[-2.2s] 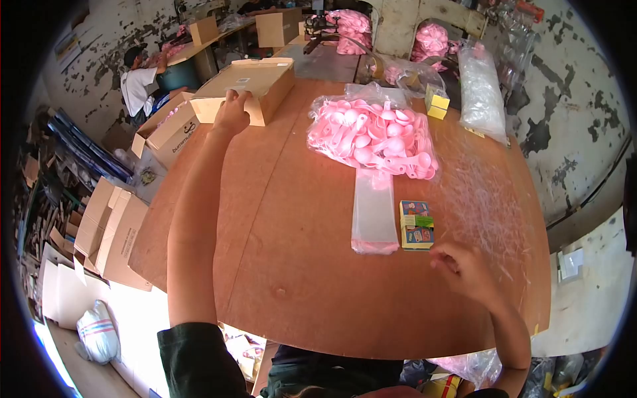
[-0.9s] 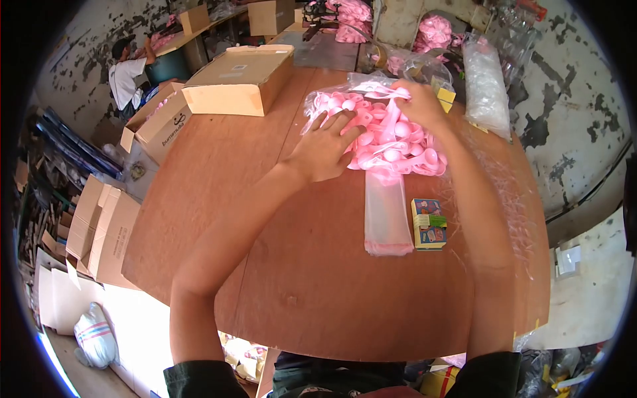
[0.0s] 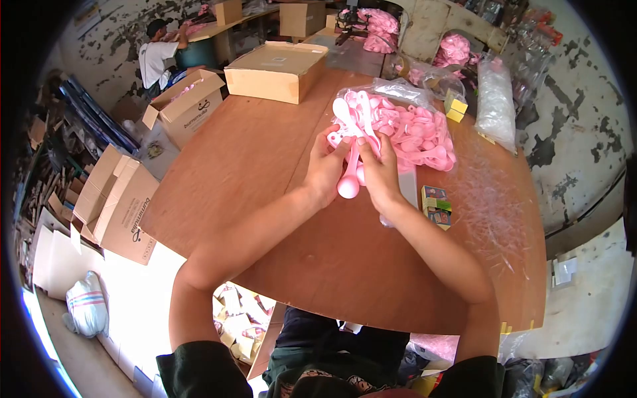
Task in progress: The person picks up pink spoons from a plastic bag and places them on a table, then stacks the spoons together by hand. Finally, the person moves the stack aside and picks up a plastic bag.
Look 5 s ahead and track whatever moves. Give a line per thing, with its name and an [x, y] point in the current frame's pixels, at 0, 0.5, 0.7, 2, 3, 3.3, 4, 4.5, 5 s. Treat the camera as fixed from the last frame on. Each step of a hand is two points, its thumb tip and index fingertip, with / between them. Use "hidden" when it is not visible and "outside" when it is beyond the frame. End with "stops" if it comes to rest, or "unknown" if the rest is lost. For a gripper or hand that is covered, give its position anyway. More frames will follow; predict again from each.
bunch of pink spoons: [353, 134] [334, 149] [321, 163] [300, 175] [297, 177] [289, 177] [286, 177] [286, 183] [286, 183]
bunch of pink spoons: hidden hidden hidden hidden [397, 81] [350, 85] [289, 170] stops
left hand: [348, 136]/[338, 124] [325, 162]/[294, 127] [310, 164]/[283, 133] [299, 141]/[306, 140] [292, 139]/[297, 136] [278, 132]/[283, 129] [287, 141]/[284, 133] [295, 145]/[291, 133] [296, 145]/[292, 132]
right hand: [360, 136]/[364, 128] [359, 135]/[355, 134] [351, 151]/[349, 151] [392, 121]/[371, 99] [418, 75]/[416, 72] [381, 75]/[375, 70] [378, 95]/[370, 78] [393, 121]/[379, 95] [419, 95]/[408, 84]

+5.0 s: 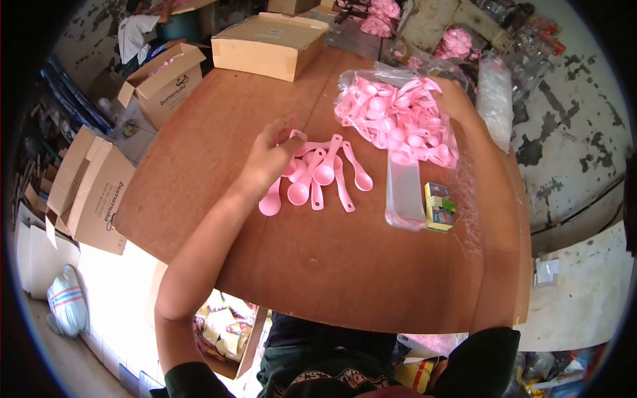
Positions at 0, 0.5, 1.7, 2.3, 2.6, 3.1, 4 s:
bunch of pink spoons: [423, 94] [433, 76] [293, 135] [301, 146] [301, 146] [301, 146] hidden
bunch of pink spoons: hidden hidden hidden hidden hidden [419, 80] [275, 132]
left hand: [304, 131]/[296, 114] [302, 128]/[293, 100] [299, 133]/[301, 129] [298, 134]/[262, 103] [301, 135]/[272, 107] [303, 138]/[282, 101] [283, 120]/[292, 120]
right hand: [433, 87]/[423, 74] [443, 69]/[436, 59] [350, 104]/[352, 87] [387, 112]/[377, 88] [403, 101]/[394, 90] [428, 77]/[427, 68] [302, 138]/[301, 133]

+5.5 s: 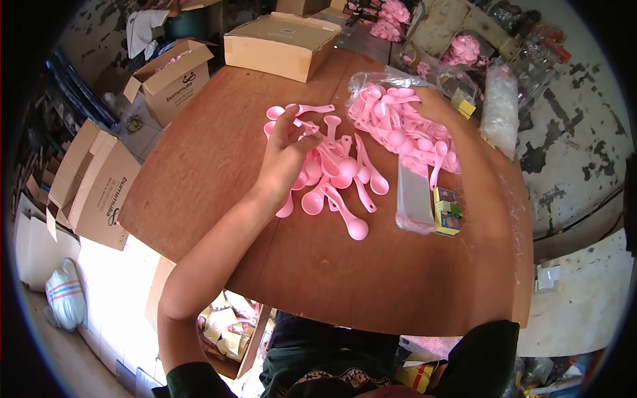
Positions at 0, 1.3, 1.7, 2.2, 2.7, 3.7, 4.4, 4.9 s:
bunch of pink spoons: [400, 97] [304, 134] [308, 139] [295, 135] [317, 157] [317, 157] hidden hidden
bunch of pink spoons: hidden hidden hidden hidden hidden [403, 94] [298, 132] [278, 112]
left hand: [316, 133]/[296, 105] [282, 106]/[298, 116] [283, 102]/[280, 112] [307, 124]/[307, 107] [316, 124]/[295, 105] [312, 130]/[302, 106] [312, 118]/[329, 114] [309, 112]/[308, 110]
right hand: [411, 99]/[408, 88] [318, 135]/[309, 132] [332, 131]/[329, 142] [404, 73]/[403, 72] [381, 114]/[377, 85] [405, 100]/[406, 89] [313, 149]/[320, 121] [434, 98]/[437, 98]

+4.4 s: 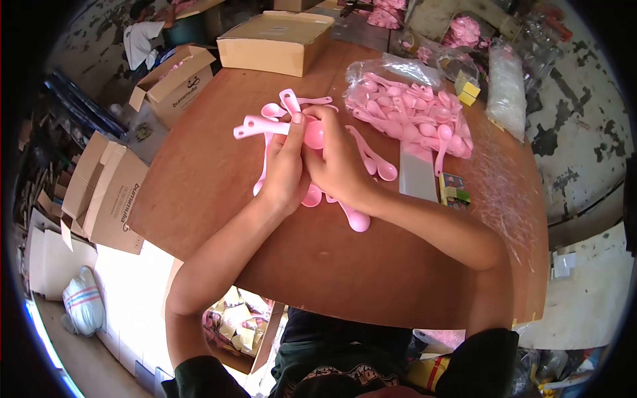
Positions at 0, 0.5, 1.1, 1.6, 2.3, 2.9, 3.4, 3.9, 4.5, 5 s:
clear plastic bag of pink spoons: [407, 109] [407, 109] [406, 110] [388, 104] stops
bunch of pink spoons: [284, 125] [262, 107] [272, 108] [277, 113] [292, 132] [299, 135] [299, 135] [299, 135] [299, 135] hidden
bunch of pink spoons: hidden hidden hidden hidden hidden hidden hidden [400, 92] [446, 50] [322, 102]
left hand: [296, 110]/[316, 104] [293, 104]/[294, 103] [299, 105]/[305, 110] [311, 122]/[303, 102] [298, 134]/[284, 112] [325, 152]/[297, 107] [325, 145]/[300, 107] [323, 141]/[299, 108] [323, 141]/[300, 108] [317, 118]/[335, 116]
right hand: [302, 141]/[305, 112] [431, 80]/[434, 79] [435, 78]/[439, 71] [397, 83]/[412, 83] [320, 110]/[328, 106] [410, 101]/[393, 81] [398, 108]/[379, 88] [414, 95]/[399, 81] [436, 61]/[436, 48] [320, 137]/[311, 112]

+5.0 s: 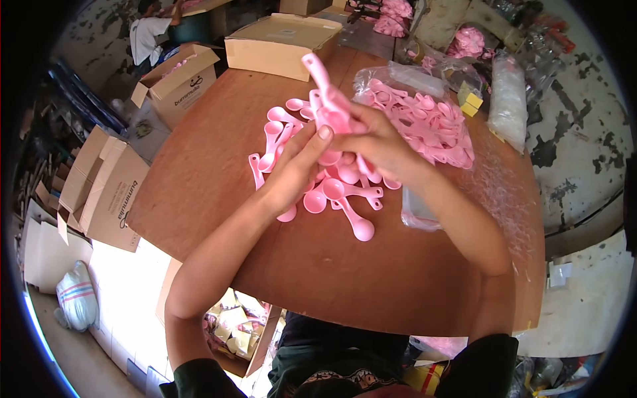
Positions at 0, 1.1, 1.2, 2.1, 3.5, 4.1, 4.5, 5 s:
clear plastic bag of pink spoons: [418, 117] [418, 117] [418, 117] [418, 117] [418, 117] [393, 110] [402, 116] [419, 121]
bunch of pink spoons: [333, 109] [293, 119] [290, 118] [297, 114] [309, 141] stops
bunch of pink spoons: hidden hidden hidden hidden hidden [374, 87] [385, 89] [436, 92]
left hand: [331, 126]/[346, 125] [307, 119]/[310, 116] [304, 117]/[308, 115] [315, 121]/[314, 119] [311, 138]/[294, 118] [309, 135]/[291, 114] [308, 138]/[294, 116] [313, 140]/[298, 115]
right hand: [331, 145]/[322, 119] [342, 113]/[341, 110] [379, 93]/[379, 93] [416, 111]/[423, 104] [399, 95]/[402, 88] [362, 96]/[372, 93] [385, 100]/[389, 94] [437, 84]/[431, 75]

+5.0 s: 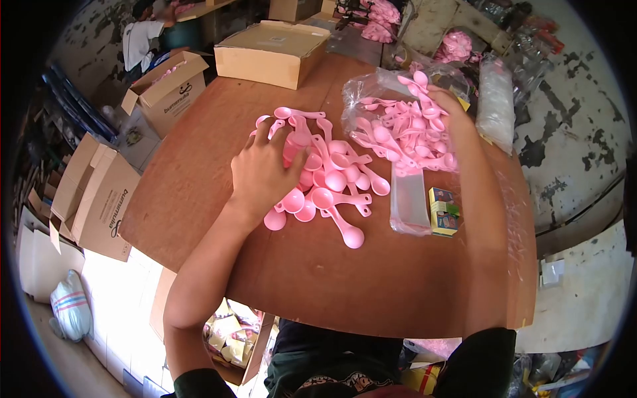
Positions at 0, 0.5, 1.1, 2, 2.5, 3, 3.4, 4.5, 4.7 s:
bunch of pink spoons: [423, 98] [414, 104] [300, 154] [313, 148] [307, 145] [315, 174] stops
pink plastic spoon: hidden hidden hidden hidden hidden [360, 133] [312, 125] [294, 126] [294, 128]
left hand: [301, 150]/[287, 125] [323, 156]/[316, 119] [279, 117]/[302, 117] [290, 120]/[294, 117] [288, 125]/[292, 117] [300, 127]/[272, 111] [318, 141]/[319, 115] [303, 128]/[308, 123] [305, 134]/[307, 127]
right hand: [424, 90]/[418, 81] [406, 96]/[383, 83] [299, 143]/[274, 143] [334, 115]/[327, 115] [313, 114]/[313, 115] [344, 90]/[334, 82] [335, 82]/[320, 78] [428, 127]/[419, 115] [427, 126]/[424, 113]

